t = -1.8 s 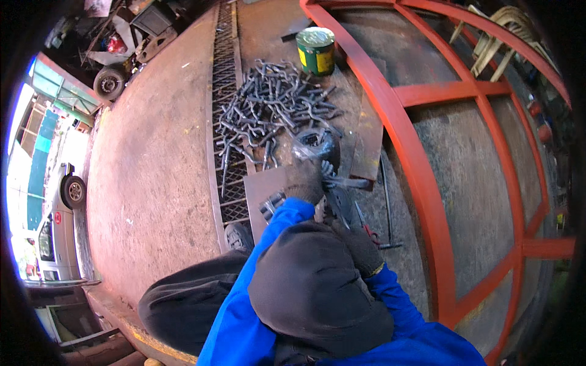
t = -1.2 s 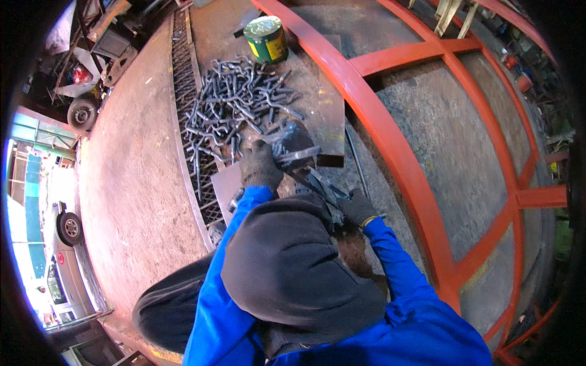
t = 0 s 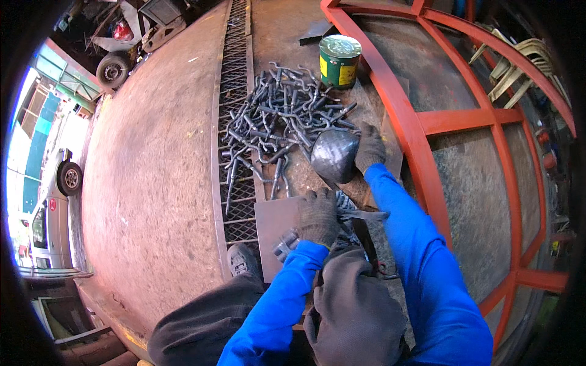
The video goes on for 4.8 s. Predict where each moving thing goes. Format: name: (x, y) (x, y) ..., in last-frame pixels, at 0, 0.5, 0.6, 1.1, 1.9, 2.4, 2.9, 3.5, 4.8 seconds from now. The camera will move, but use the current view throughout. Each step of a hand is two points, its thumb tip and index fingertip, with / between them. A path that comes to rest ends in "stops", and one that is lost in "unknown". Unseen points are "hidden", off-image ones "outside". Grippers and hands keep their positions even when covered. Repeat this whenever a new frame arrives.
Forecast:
roll of black plastic twine: (335, 156) (336, 165) (342, 167) (332, 158) (339, 162) stops
bundle of bent metal rods: (314, 225) (312, 225) (315, 225) (315, 225) (312, 222) (311, 221) (306, 215) (307, 215) (309, 224)
left hand: (331, 215)/(329, 199) (332, 213)/(329, 192) (334, 213)/(331, 193) (332, 213)/(328, 195) (331, 215)/(327, 197) (331, 214)/(326, 195) (328, 211)/(321, 189) (331, 208)/(323, 187) (327, 229)/(330, 222)
right hand: (358, 145)/(364, 130) (347, 162)/(355, 168) (352, 159)/(359, 162) (358, 139)/(340, 137) (349, 209)/(350, 204) (342, 213)/(341, 210) (419, 224)/(392, 235) (347, 258)/(351, 252) (347, 235)/(351, 223)

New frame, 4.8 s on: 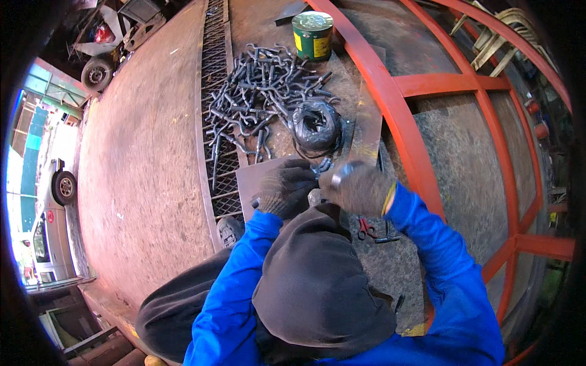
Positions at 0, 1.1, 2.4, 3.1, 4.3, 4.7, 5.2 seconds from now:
bundle of bent metal rods: (291, 186) (300, 185) (298, 177) (286, 181) (305, 180) (296, 183) (298, 172)
left hand: (310, 189)/(312, 182) (313, 185)/(316, 156) (311, 178)/(306, 150) (303, 173)/(297, 147) (326, 191)/(336, 183) (335, 194)/(344, 185) (327, 170)/(331, 165)
right hand: (329, 191)/(332, 180) (308, 164)/(301, 163) (319, 199)/(319, 192) (313, 202)/(320, 198) (344, 202)/(347, 200) (377, 192)/(370, 179) (340, 204)/(340, 188)

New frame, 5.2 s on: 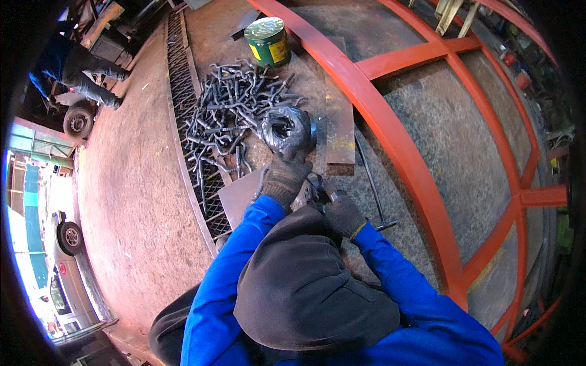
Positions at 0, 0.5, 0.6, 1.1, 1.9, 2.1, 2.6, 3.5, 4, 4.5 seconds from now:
bundle of bent metal rods: (277, 180) (277, 177) (275, 176) (258, 175) (255, 177) (253, 178) (250, 176) (250, 176) (251, 177) (245, 191)
red-handled scissors: (354, 216) (354, 216) (354, 216) (354, 216) (353, 211) (354, 215) (352, 217) (308, 185) (310, 185) (354, 201)
left hand: (305, 172)/(308, 166) (310, 186)/(315, 180) (310, 180)/(314, 174) (284, 169)/(292, 158) (291, 175)/(289, 172) (286, 174)/(286, 171) (286, 170)/(284, 163) (288, 171)/(285, 165) (289, 172)/(286, 164) (254, 161)/(254, 157)
right hand: (324, 203)/(321, 187) (346, 181)/(339, 173) (361, 181)/(349, 173) (348, 154)/(351, 152) (356, 216)/(360, 213) (358, 224)/(364, 221) (351, 227)/(354, 216) (306, 199)/(306, 185) (312, 199)/(311, 184) (358, 214)/(363, 210)

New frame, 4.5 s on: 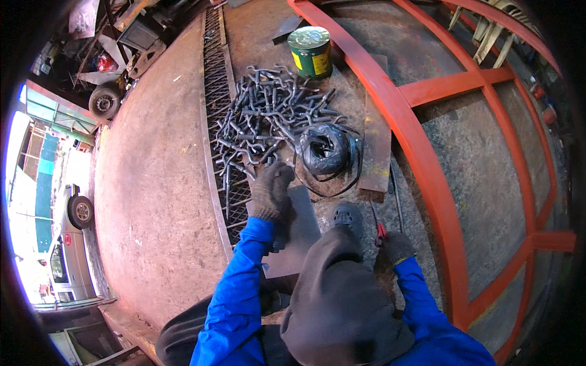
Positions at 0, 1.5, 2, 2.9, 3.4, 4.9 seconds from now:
left hand: (290, 177)/(291, 172) (279, 179)/(278, 167) (289, 184)/(292, 172) (283, 177)/(281, 171) (286, 192)/(285, 183) (293, 200)/(293, 169)
right hand: (381, 241)/(387, 237) (300, 182)/(296, 181) (296, 186)/(293, 183) (292, 191)/(293, 187) (293, 190)/(294, 186) (295, 177)/(297, 178)

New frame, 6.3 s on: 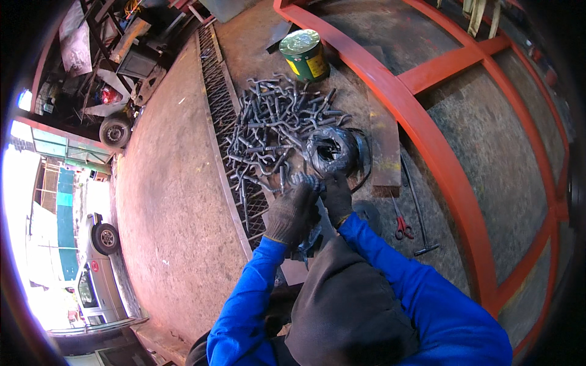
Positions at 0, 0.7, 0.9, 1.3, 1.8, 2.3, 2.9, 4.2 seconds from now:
bundle of bent metal rods: (305, 215) (298, 215) (295, 216) (297, 219) (294, 220) (290, 223) (296, 225) (286, 253)
left hand: (315, 200)/(309, 193) (287, 182)/(291, 182) (296, 200)/(296, 185) (293, 207)/(290, 191) (291, 210)/(295, 201) (287, 197)/(298, 198) (287, 209)/(292, 208) (283, 261)/(274, 243)
right hand: (321, 183)/(325, 177) (317, 204)/(315, 192) (319, 199)/(314, 191) (325, 192)/(316, 191) (318, 189)/(310, 186) (317, 189)/(310, 194) (311, 196)/(317, 212) (301, 228)/(308, 241)

